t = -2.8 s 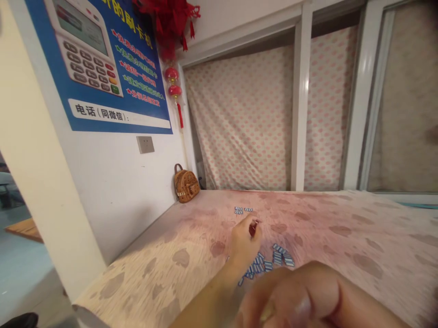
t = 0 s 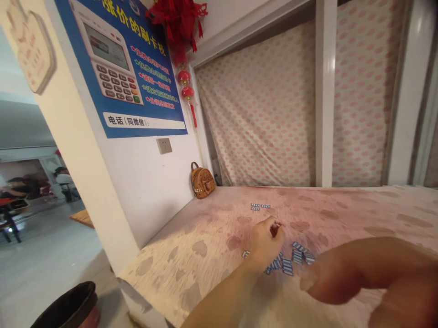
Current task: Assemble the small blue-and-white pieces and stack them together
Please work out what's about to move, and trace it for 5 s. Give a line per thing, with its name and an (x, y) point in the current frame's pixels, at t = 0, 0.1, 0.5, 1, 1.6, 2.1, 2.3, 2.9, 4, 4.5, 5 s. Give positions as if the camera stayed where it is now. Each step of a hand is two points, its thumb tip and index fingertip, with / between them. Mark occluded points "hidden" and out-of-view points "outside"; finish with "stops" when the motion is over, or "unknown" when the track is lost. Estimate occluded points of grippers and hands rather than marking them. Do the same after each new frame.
blue-and-white striped piece: hidden hidden hidden hidden (264, 251) (265, 247) (273, 246) (283, 235) (282, 228) stops
left hand: (280, 230)/(287, 228) (280, 230)/(286, 227) (281, 231)/(287, 229) (258, 220)/(262, 219) (262, 247)/(254, 242) (269, 240)/(264, 238) (279, 238)/(269, 238) (284, 237)/(277, 239) (277, 225)/(275, 230) (279, 227)/(276, 232) (280, 229)/(278, 232)

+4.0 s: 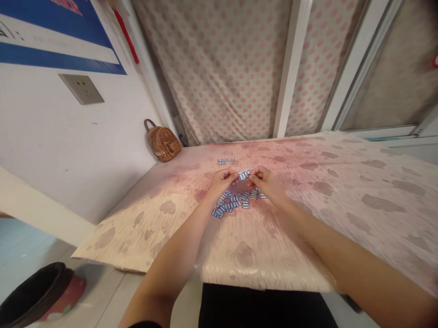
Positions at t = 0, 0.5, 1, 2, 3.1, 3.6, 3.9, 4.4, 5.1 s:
blue-and-white striped piece: (244, 175) (244, 177) (244, 176) (245, 175) (248, 173) (247, 173) (238, 184) (242, 179) (244, 177)
left hand: (240, 173)/(238, 177) (242, 174)/(239, 179) (243, 176)/(240, 179) (244, 175)/(243, 178) (232, 186)/(227, 186) (226, 198)/(222, 195) (235, 187)/(233, 188) (240, 179)/(236, 180) (244, 178)/(240, 180)
right hand: (250, 176)/(252, 177) (248, 178)/(247, 173) (247, 177)/(246, 173) (251, 175)/(253, 179) (252, 174)/(254, 176) (252, 174)/(254, 176) (242, 184)/(244, 185) (246, 178)/(249, 181) (248, 177)/(249, 180)

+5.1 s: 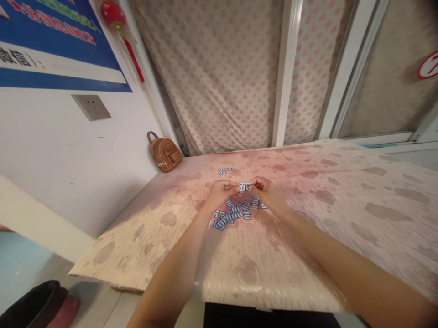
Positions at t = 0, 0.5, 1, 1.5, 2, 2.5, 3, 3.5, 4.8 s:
blue-and-white striped piece: hidden hidden hidden hidden (224, 217) (226, 217) (234, 194) (229, 201) hidden
left hand: (244, 188)/(241, 189) (243, 187)/(240, 189) (241, 186)/(239, 188) (229, 205)/(227, 201) (233, 208)/(228, 205) (237, 213)/(231, 209) (235, 194)/(235, 197) (228, 209)/(223, 205) (243, 191)/(235, 193)
right hand: (249, 186)/(250, 189) (248, 189)/(247, 181) (246, 189)/(243, 184) (254, 183)/(255, 186) (253, 182)/(255, 185) (253, 182)/(255, 185) (252, 184)/(253, 188) (251, 185)/(253, 188) (248, 188)/(250, 190)

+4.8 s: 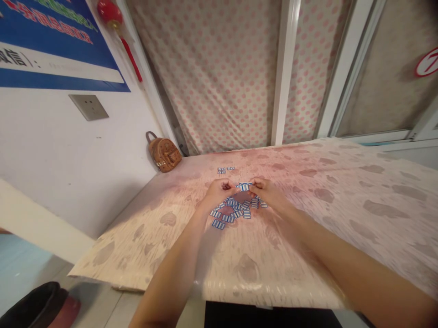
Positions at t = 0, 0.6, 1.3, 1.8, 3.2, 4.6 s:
left hand: (242, 190)/(234, 192) (241, 191)/(235, 190) (244, 189)/(243, 185) (242, 186)/(239, 187) (240, 189)/(237, 190) (240, 181)/(241, 184)

